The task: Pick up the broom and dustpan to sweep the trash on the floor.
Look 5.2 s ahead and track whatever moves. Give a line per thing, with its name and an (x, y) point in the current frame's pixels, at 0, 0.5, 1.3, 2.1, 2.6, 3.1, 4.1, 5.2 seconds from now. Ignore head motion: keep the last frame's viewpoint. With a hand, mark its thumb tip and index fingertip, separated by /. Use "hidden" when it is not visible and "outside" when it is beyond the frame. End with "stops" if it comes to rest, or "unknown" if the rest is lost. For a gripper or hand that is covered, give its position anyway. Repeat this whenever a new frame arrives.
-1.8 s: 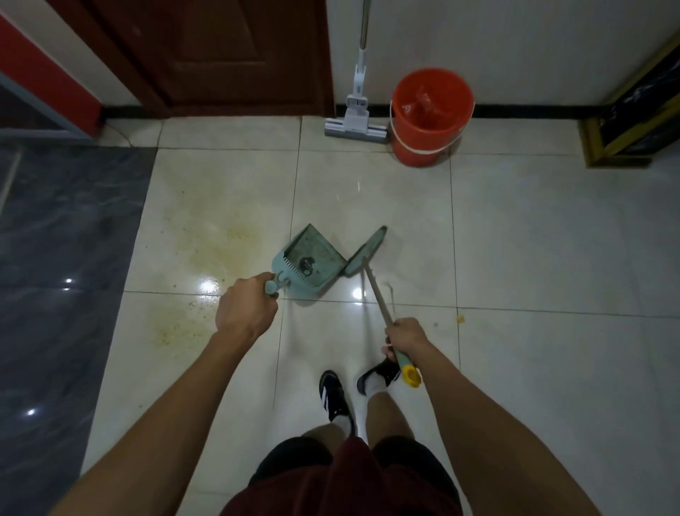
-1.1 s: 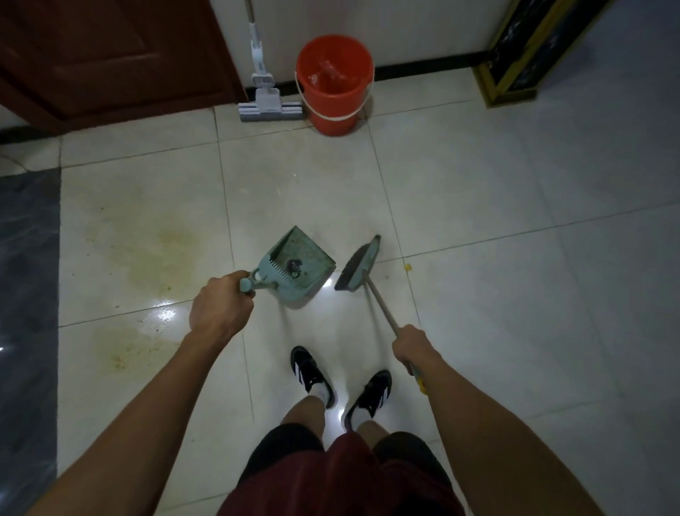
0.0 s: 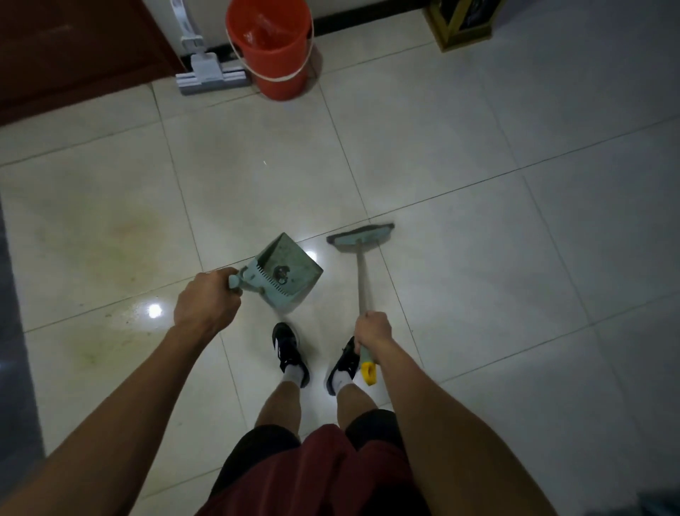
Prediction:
green long-handled dustpan: (282, 273) (282, 273) (289, 258) (255, 267) (243, 263) (238, 269) (197, 274) outside
green broom with yellow handle tip: (362, 271) (363, 249) (363, 269) (324, 257) (311, 270) (293, 267) (255, 265) (324, 56)
left hand: (233, 289)/(242, 288) (240, 277)/(245, 277) (255, 247)/(256, 246) (210, 257)/(215, 253) (215, 261)/(209, 259) (201, 262)/(198, 257) (167, 273)/(170, 274) outside
right hand: (360, 327)/(357, 330) (365, 334)/(371, 317) (385, 327)/(388, 309) (371, 335)/(372, 310) (341, 334)/(341, 325) (337, 336)/(333, 320) (300, 320)/(290, 319) (345, 92)/(345, 95)

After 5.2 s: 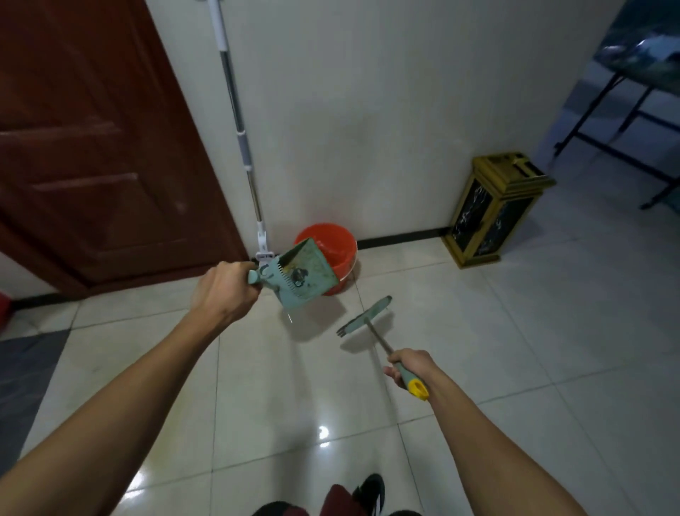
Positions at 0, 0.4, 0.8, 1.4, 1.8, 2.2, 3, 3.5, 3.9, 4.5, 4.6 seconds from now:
green long-handled dustpan: (300, 275) (309, 214) (314, 188) (336, 198) (341, 198) (356, 201) (425, 179) (425, 202) (412, 199) (416, 188) (416, 186)
green broom with yellow handle tip: (376, 334) (382, 281) (381, 252) (390, 255) (396, 253) (403, 261) (460, 242) (467, 235) (455, 215) (449, 187) (446, 183)
left hand: (259, 279)/(257, 278) (287, 228)/(292, 220) (306, 208)/(309, 207) (338, 222)/(336, 223) (348, 233)/(346, 237) (356, 222)/(358, 225) (414, 180)/(410, 182) (415, 199)/(413, 199) (406, 194)/(405, 195) (418, 184)/(412, 185) (418, 182)/(412, 183)
right hand: (392, 364)/(391, 366) (393, 302)/(393, 304) (394, 267)/(394, 268) (407, 267)/(405, 267) (413, 268)/(410, 270) (420, 275)/(418, 276) (476, 258)/(473, 261) (483, 250)/(481, 254) (470, 223)/(469, 226) (464, 187)/(462, 192) (461, 183)/(458, 186)

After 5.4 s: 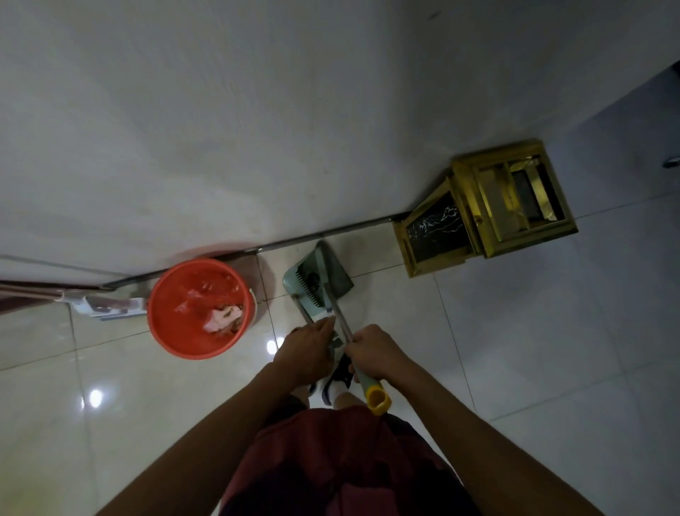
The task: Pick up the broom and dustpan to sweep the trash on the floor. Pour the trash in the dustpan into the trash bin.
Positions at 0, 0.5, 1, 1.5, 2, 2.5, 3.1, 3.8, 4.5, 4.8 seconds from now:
green long-handled dustpan: (313, 281) (321, 286) (324, 291) (319, 296) (330, 306) (342, 308) (313, 285) stops
green broom with yellow handle tip: (338, 315) (336, 325) (332, 326) (319, 308) (309, 290) (320, 264) (333, 272) stops
left hand: (331, 352)/(334, 317) (341, 369)/(356, 326) (337, 365)/(349, 340) (334, 348)/(333, 323) (327, 315)/(319, 311) (334, 296)/(325, 277) (227, 393)/(224, 368) outside outside outside
right hand: (346, 349)/(348, 352) (344, 368)/(347, 374) (380, 352)/(385, 354) (385, 352)/(388, 348) (392, 343)/(395, 332) (387, 334)/(382, 317) (323, 392)/(321, 370) (44, 442)/(50, 416) outside outside

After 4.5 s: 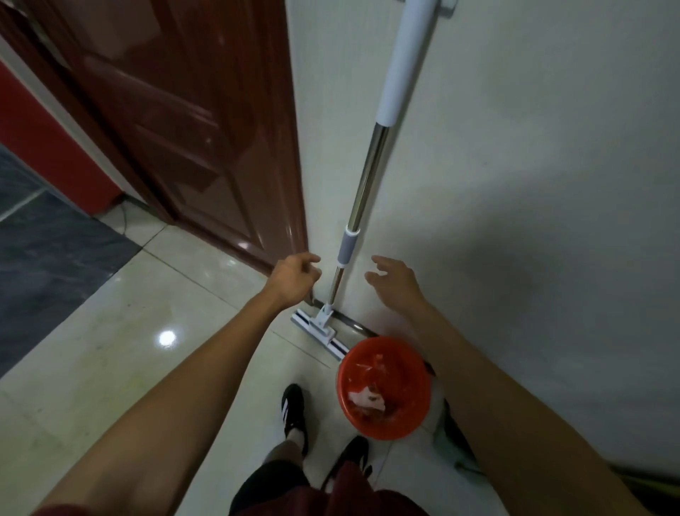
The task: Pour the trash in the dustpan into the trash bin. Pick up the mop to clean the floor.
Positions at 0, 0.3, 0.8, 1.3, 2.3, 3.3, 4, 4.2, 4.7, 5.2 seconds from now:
white sponge mop with steel pole: (352, 234) (352, 234) (355, 244) (329, 331) outside outside outside outside outside outside
left hand: (316, 270)/(318, 260) (338, 236)/(342, 223) (352, 247)/(354, 244) (322, 362)/(334, 361) outside outside outside outside outside outside
right hand: (368, 272)/(373, 257) (370, 219)/(378, 204) (355, 220)/(353, 217) (317, 369)/(314, 356) outside outside outside outside outside outside

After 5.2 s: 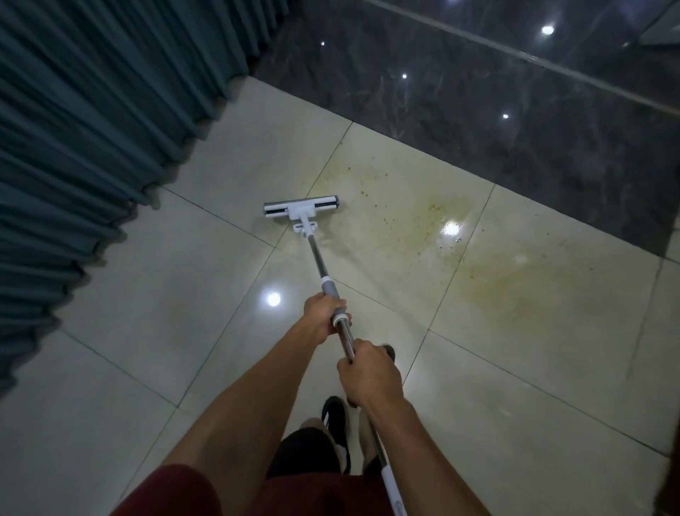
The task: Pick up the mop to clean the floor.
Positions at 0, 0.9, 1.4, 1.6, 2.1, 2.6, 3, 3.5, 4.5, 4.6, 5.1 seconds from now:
white sponge mop with steel pole: (337, 309) (308, 155) (297, 98) (294, 98) (298, 162) (304, 277) (286, 257) (245, 175) (312, 317) (325, 336) (368, 385)
left hand: (346, 307)/(341, 303) (319, 170)/(316, 168) (306, 106)/(304, 109) (300, 101)/(301, 105) (303, 160)/(305, 168) (311, 276)/(310, 278) (295, 257)/(293, 253) (254, 173)/(255, 171) (319, 308)/(316, 309) (332, 329)/(328, 329) (374, 375)/(364, 364)
right hand: (348, 354)/(353, 356) (307, 176)/(303, 175) (294, 108)/(294, 112) (290, 104)/(292, 110) (294, 178)/(300, 180) (301, 310)/(306, 305) (281, 286)/(285, 279) (238, 191)/(242, 192) (319, 356)/(321, 347) (334, 384)/(335, 370) (376, 439)/(378, 420)

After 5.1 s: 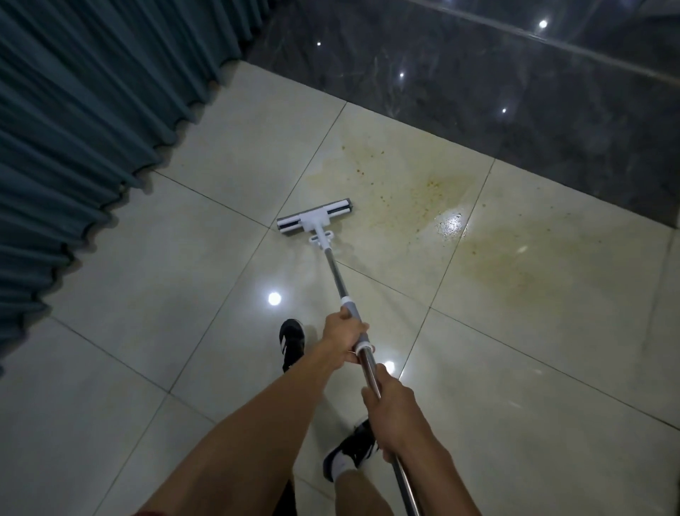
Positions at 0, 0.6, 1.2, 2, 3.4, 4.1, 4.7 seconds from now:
white sponge mop with steel pole: (359, 335) (325, 213) (312, 157) (341, 312) (350, 104) (315, 255) (316, 285)
left hand: (367, 328)/(356, 319) (335, 212)/(329, 211) (322, 158)/(317, 160) (352, 308)/(347, 304) (358, 107)/(355, 108) (328, 253)/(325, 255) (331, 286)/(331, 281)
right hand: (367, 385)/(369, 368) (324, 234)/(326, 237) (309, 172)/(311, 177) (331, 350)/(331, 347) (344, 109)/(346, 109) (288, 279)/(291, 271) (286, 307)/(296, 297)

